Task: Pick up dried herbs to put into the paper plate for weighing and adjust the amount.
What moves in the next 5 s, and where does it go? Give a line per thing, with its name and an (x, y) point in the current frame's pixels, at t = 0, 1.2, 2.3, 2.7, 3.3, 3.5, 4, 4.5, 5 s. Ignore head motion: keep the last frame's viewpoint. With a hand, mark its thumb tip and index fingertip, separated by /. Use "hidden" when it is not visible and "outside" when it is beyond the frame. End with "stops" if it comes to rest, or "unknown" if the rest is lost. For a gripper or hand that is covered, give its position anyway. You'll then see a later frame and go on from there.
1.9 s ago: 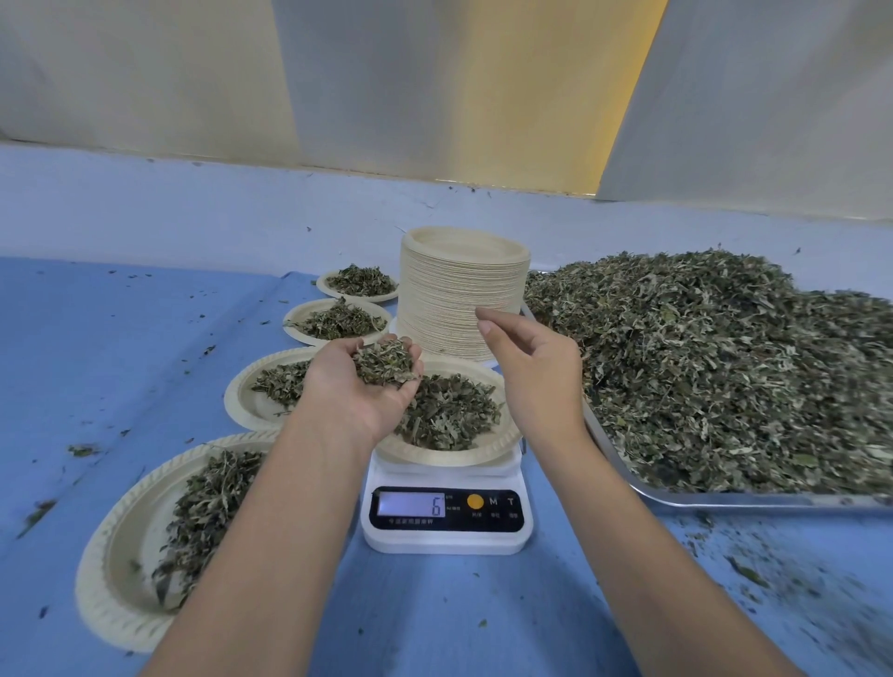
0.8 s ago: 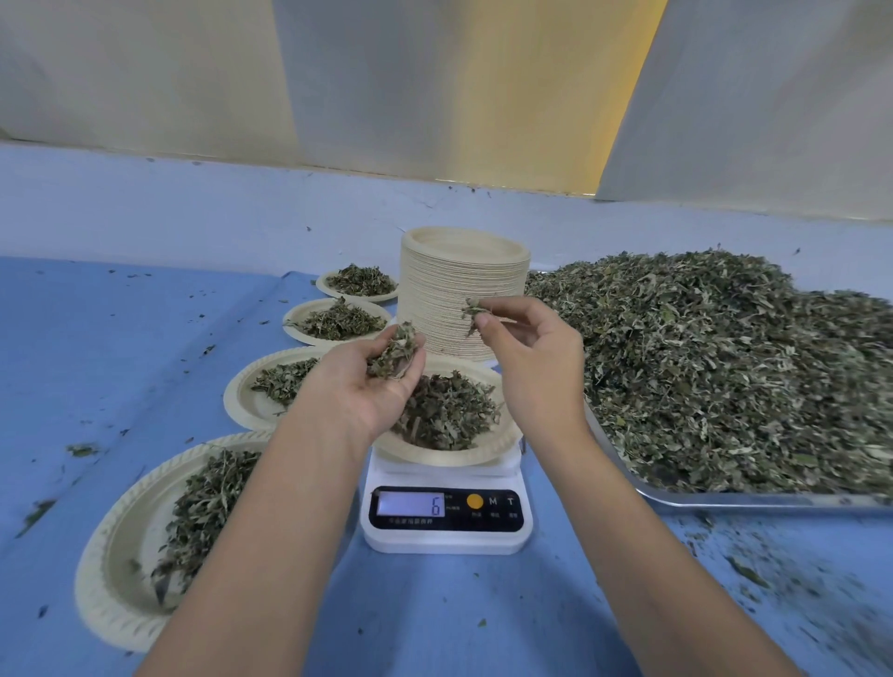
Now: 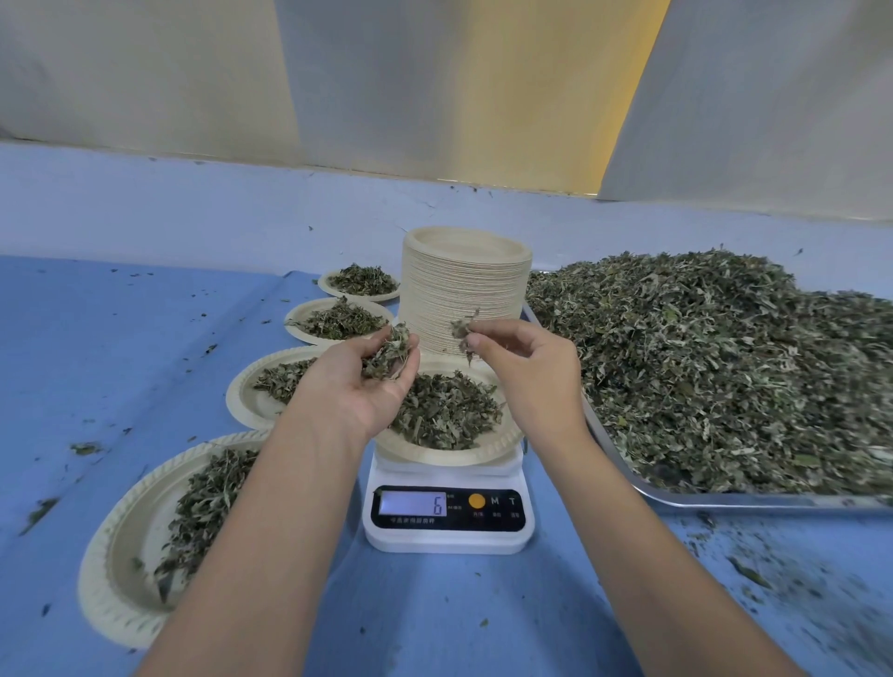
small handful of dried herbs: (386, 355) (418, 358) (385, 365) (404, 362) (429, 355) (424, 348) (476, 338) (641, 379) hidden
left hand: (395, 337)/(403, 326) (430, 339)/(446, 318) (404, 347)/(419, 324) (427, 338)/(444, 318) (433, 330)/(449, 318) (421, 324)/(437, 311) (474, 315)/(500, 304) (636, 316)/(642, 338) (638, 330)/(655, 337)
right hand: (469, 335)/(469, 323) (442, 342)/(437, 337) (473, 333)/(469, 304) (427, 348)/(430, 312) (447, 337)/(446, 332) (460, 329)/(464, 323) (497, 324)/(496, 313) (660, 367)/(643, 346) (642, 360)/(631, 349)

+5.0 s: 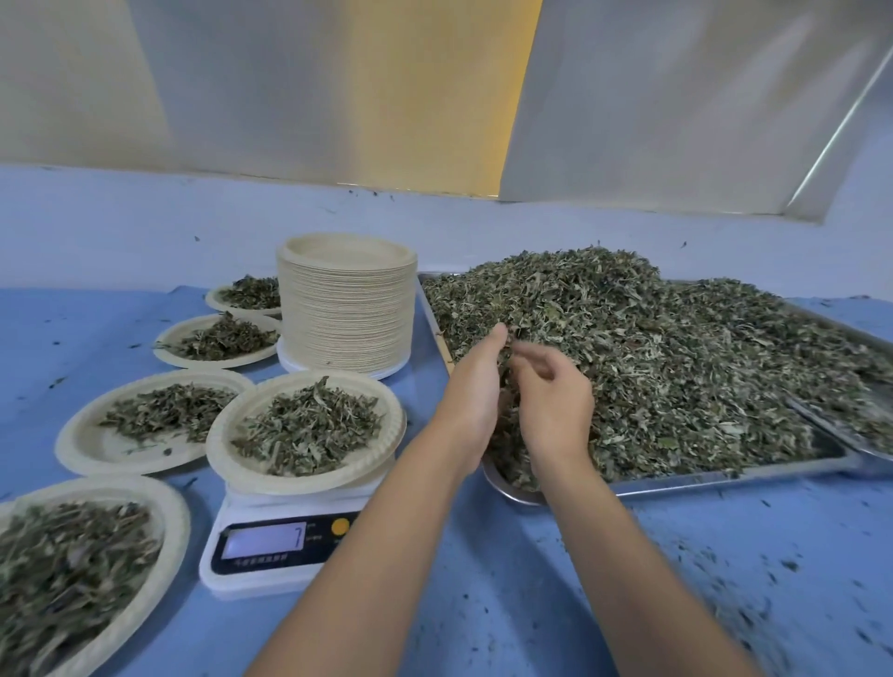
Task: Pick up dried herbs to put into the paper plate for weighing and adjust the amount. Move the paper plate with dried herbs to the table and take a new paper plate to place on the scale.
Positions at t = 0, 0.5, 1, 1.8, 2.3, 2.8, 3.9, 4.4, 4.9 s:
paper plate with dried herbs: (306, 430) (306, 430) (313, 429) (201, 369) (105, 294) (136, 303) (154, 294) stops
left hand: (505, 331)/(523, 336) (310, 329)/(333, 302) (219, 406)/(229, 381) (116, 378)/(115, 385) (72, 319)/(75, 322) (126, 331)/(133, 335) (119, 301)/(126, 304) (203, 256)/(222, 244) (226, 306)/(245, 295)
right hand: (518, 360)/(507, 350) (411, 359)/(403, 336) (401, 376)/(391, 359) (303, 344)/(289, 292) (218, 283)/(200, 266) (206, 279)/(181, 265) (209, 286)/(174, 272) (243, 230)/(220, 216) (342, 266)/(327, 262)

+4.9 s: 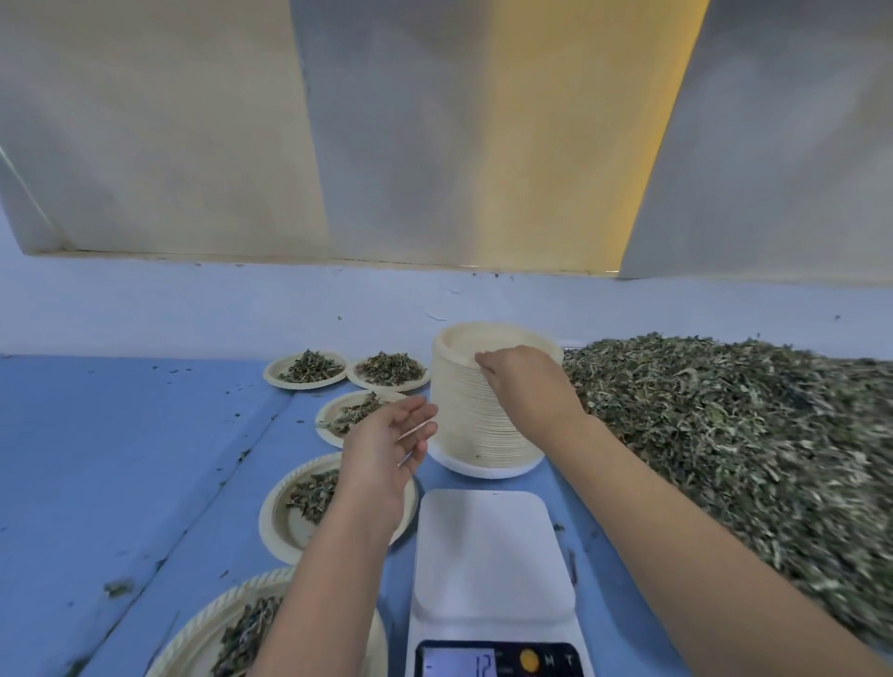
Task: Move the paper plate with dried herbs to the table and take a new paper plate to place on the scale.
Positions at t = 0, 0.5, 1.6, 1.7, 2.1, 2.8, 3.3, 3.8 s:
beige paper plate: (495, 342) (497, 345) (491, 527) (491, 540) (496, 550) (501, 559) stops
left hand: (407, 410)/(426, 401) (419, 407)/(440, 390) (383, 466)/(395, 518) (385, 479)/(400, 524) (382, 480)/(391, 534) (590, 501)/(604, 497) (577, 493)/(599, 494) (590, 495)/(612, 498)
right hand: (499, 367)/(481, 360) (496, 360)/(481, 356) (571, 488)/(545, 471) (569, 495)/(542, 485) (577, 502)/(558, 475) (646, 547)/(651, 483) (631, 501)/(628, 486) (643, 486)/(645, 469)

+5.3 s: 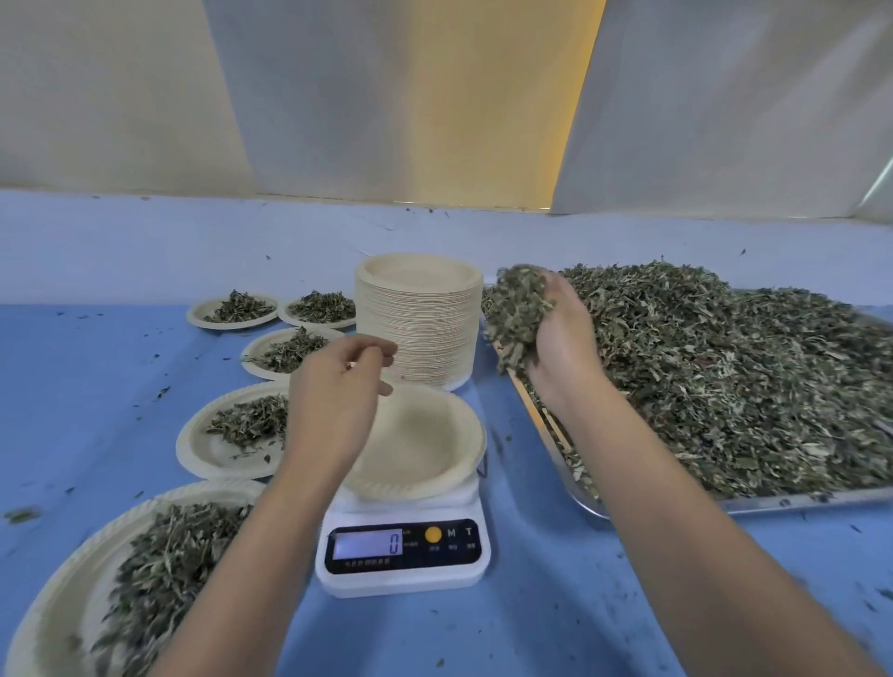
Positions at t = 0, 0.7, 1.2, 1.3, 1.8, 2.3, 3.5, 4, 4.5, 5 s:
large handful of dried herbs: (516, 313) (407, 404) (414, 338) (411, 339) (412, 332) (405, 430) stops
pinch of dried herbs: hidden hidden hidden hidden hidden hidden hidden hidden (557, 425) (563, 382)
left hand: (369, 347)/(401, 343) (315, 339)/(347, 335) (325, 344)/(357, 343) (333, 347)/(365, 345) (340, 350)/(373, 347) (338, 351)/(371, 349) (344, 353)/(375, 351) (489, 366)/(520, 376) (512, 382)/(544, 390) (463, 364)/(493, 369)
right hand: (535, 281)/(510, 270) (412, 367)/(386, 346) (432, 330)/(419, 301) (431, 329)/(423, 307) (430, 323)/(423, 301) (409, 353)/(407, 331) (417, 378)/(387, 331) (572, 414)/(567, 394) (569, 443)/(547, 414) (563, 376)/(547, 361)

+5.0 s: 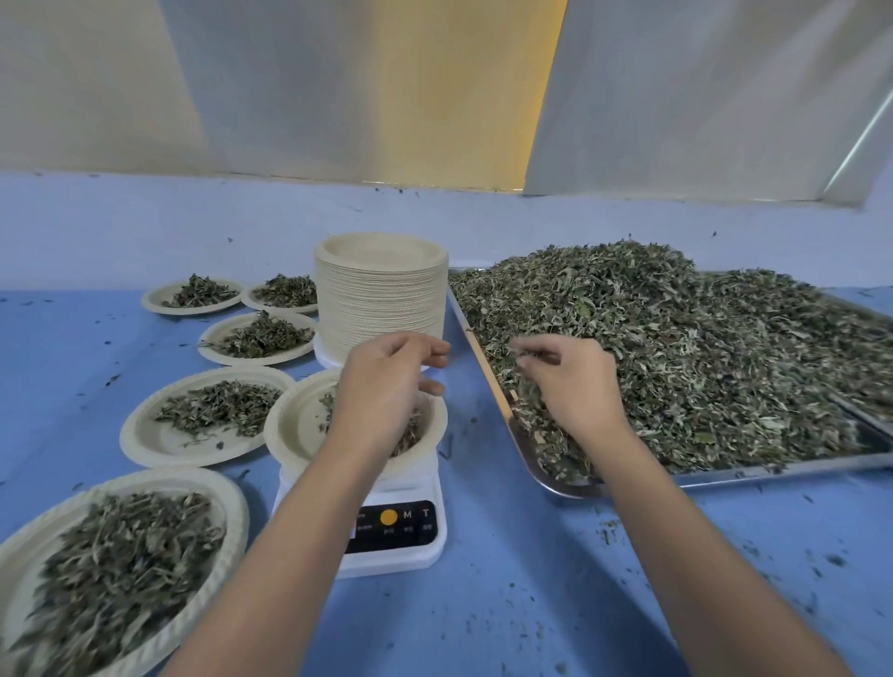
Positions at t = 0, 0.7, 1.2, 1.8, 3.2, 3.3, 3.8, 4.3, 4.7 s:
pinch of dried herbs: (526, 362) (374, 352) (368, 352) (363, 324) hidden hidden hidden hidden hidden
clump of dried herbs: hidden hidden hidden hidden hidden hidden hidden (535, 396) (538, 362)
left hand: (419, 342)/(448, 347) (291, 316)/(325, 304) (299, 319)/(332, 311) (297, 315)/(331, 309) (430, 350)/(460, 356) (427, 353)/(460, 357) (404, 345)/(434, 347) (380, 340)/(411, 338) (351, 330)/(383, 325)
right hand: (525, 355)/(510, 341) (337, 339)/(349, 338) (368, 338)/(361, 325) (373, 314)/(372, 307) (538, 393)/(536, 372) (535, 400)/(541, 382) (514, 411)/(494, 390) (537, 389)/(524, 383) (532, 343)/(533, 327)

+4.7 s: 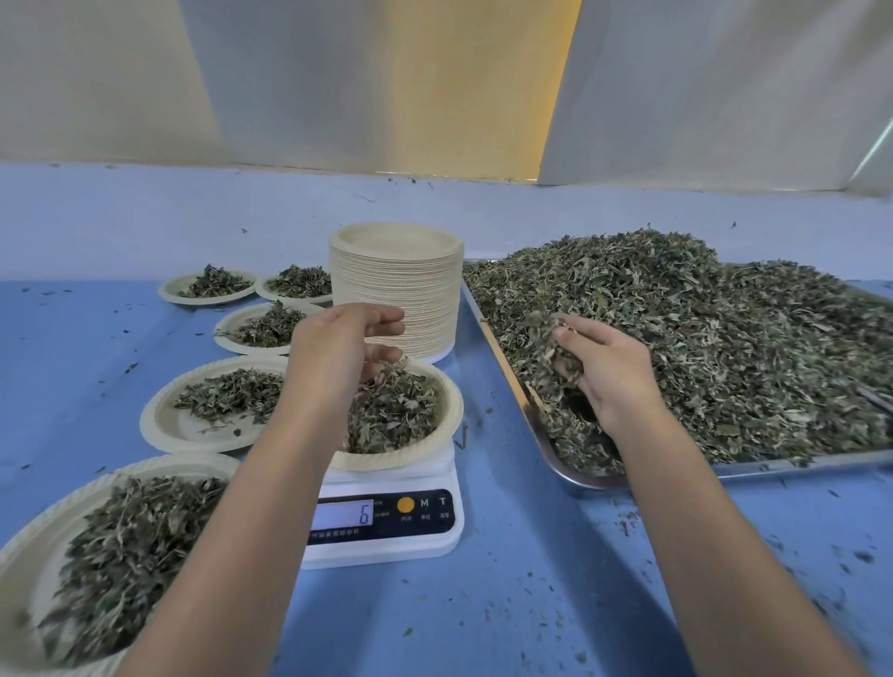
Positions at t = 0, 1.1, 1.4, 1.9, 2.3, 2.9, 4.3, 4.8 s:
clump of dried herbs: (555, 352) (369, 340) (369, 341) (396, 318) (410, 311) (407, 309) (349, 354) (295, 368)
left hand: (368, 317)/(401, 312) (313, 304)/(347, 295) (314, 305)/(348, 298) (313, 307)/(347, 297) (313, 307)/(347, 299) (317, 307)/(348, 300) (349, 314)/(370, 301) (293, 338)/(310, 320)
right hand: (550, 333)/(551, 316) (377, 334)/(363, 319) (377, 332)/(363, 318) (397, 311)/(381, 288) (401, 306)/(389, 284) (396, 306)/(384, 283) (336, 319)/(306, 302) (367, 340)/(374, 320)

